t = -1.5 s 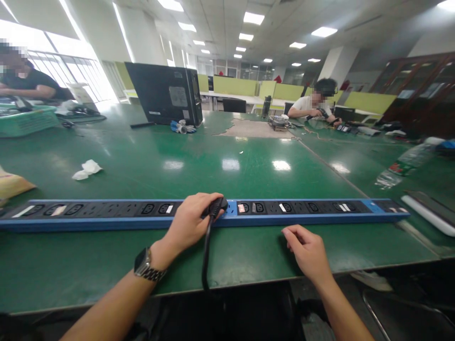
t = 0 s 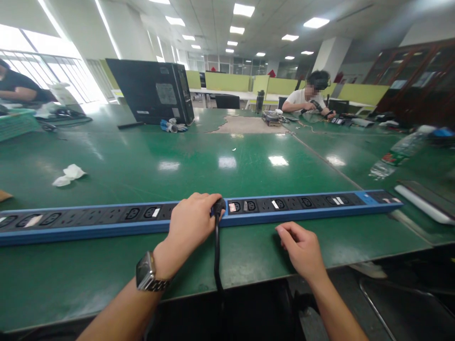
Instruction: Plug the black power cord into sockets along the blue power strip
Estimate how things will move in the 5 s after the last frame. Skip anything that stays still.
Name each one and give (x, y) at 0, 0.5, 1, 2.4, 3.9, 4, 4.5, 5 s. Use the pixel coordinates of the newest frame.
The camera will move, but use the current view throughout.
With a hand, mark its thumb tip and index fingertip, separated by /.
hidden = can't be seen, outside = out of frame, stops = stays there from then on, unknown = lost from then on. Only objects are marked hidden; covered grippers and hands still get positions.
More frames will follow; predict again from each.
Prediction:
black power cord with plug: (217, 248) (224, 242) (272, 242) (282, 248) (352, 237) (351, 236) (347, 239) (346, 239)
left hand: (220, 209)/(220, 200) (226, 204)/(231, 191) (265, 207)/(267, 196) (262, 224)/(257, 196) stops
right hand: (279, 228)/(277, 237) (279, 228)/(277, 238) (280, 227)/(277, 236) (262, 198)/(265, 200) (319, 195)/(321, 199) (318, 184)/(320, 189) (301, 182)/(305, 191) (301, 185)/(306, 193)

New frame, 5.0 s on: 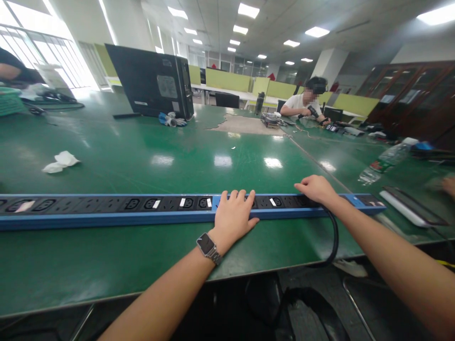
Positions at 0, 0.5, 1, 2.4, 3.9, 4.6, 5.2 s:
black power cord with plug: (336, 237) (336, 237) (378, 222) (179, 245) (280, 239) (325, 234) (341, 238)
left hand: (257, 219)/(254, 192) (257, 219)/(254, 192) (267, 218)/(257, 186) (197, 201)/(195, 188) (239, 211)/(235, 197) stops
right hand: (297, 185)/(301, 193) (302, 183)/(306, 188) (329, 175)/(332, 175) (274, 226)/(273, 234) (266, 198)/(263, 204) (302, 181)/(300, 180) (313, 197)/(315, 198)

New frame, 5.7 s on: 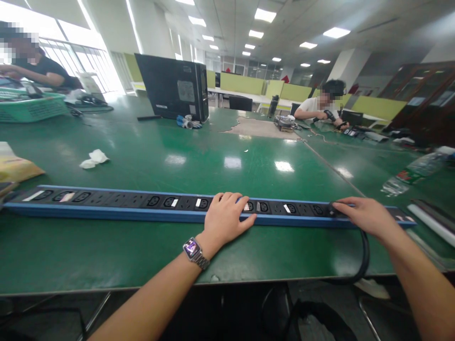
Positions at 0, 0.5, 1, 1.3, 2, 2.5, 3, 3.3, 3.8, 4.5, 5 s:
black power cord with plug: (365, 250) (281, 256) (177, 247) (181, 246) (165, 243) (229, 243) (227, 245) (233, 247) (271, 252) (299, 247) (292, 248)
left hand: (255, 214)/(249, 201) (254, 224)/(263, 203) (182, 204)/(178, 188) (187, 205)/(188, 192) (185, 201)/(186, 187) (231, 207)/(238, 196) (233, 206)/(238, 196) (232, 209)/(239, 198) (259, 224)/(268, 199) (251, 206)/(249, 199) (251, 206)/(249, 200)
right hand: (336, 203)/(339, 206) (267, 228)/(260, 209) (268, 236)/(264, 241) (270, 237)/(266, 245) (270, 238)/(266, 246) (269, 238)/(266, 247) (268, 240)/(265, 249) (269, 240)/(266, 249) (275, 231)/(270, 225) (280, 199)/(280, 204) (279, 199)/(282, 203)

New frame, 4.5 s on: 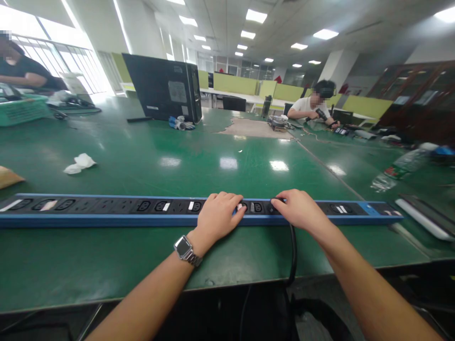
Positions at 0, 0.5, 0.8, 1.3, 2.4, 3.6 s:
black power cord with plug: (294, 246) (286, 248) (343, 241) (353, 248) (164, 254) (215, 246)
left hand: (245, 208)/(243, 200) (245, 207)/(243, 202) (244, 207)/(243, 203) (243, 207)/(243, 202) (191, 207)/(191, 200) (227, 209)/(226, 195)
right hand: (273, 200)/(274, 204) (273, 200)/(276, 203) (312, 189)/(313, 193) (323, 204)/(322, 206) (272, 226)/(270, 234) (272, 228)/(270, 237)

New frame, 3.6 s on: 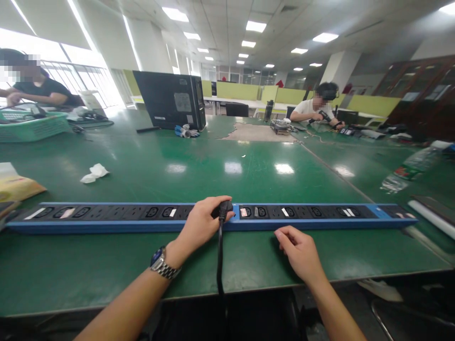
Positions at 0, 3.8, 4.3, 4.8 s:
black power cord with plug: (220, 251) (291, 250) (294, 248) (291, 255)
right hand: (276, 232)/(275, 241) (282, 202)/(280, 207) (279, 202)/(275, 208) (276, 208)/(276, 207)

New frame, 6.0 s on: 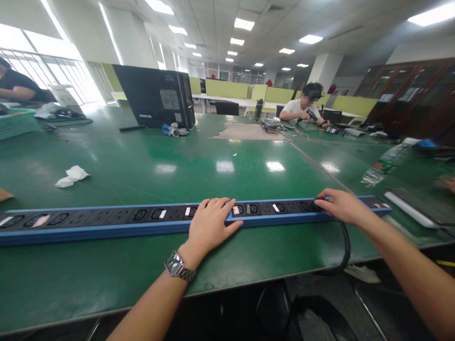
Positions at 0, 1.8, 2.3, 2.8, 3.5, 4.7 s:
black power cord with plug: (347, 242) hidden hidden (297, 268) (136, 269) (209, 252)

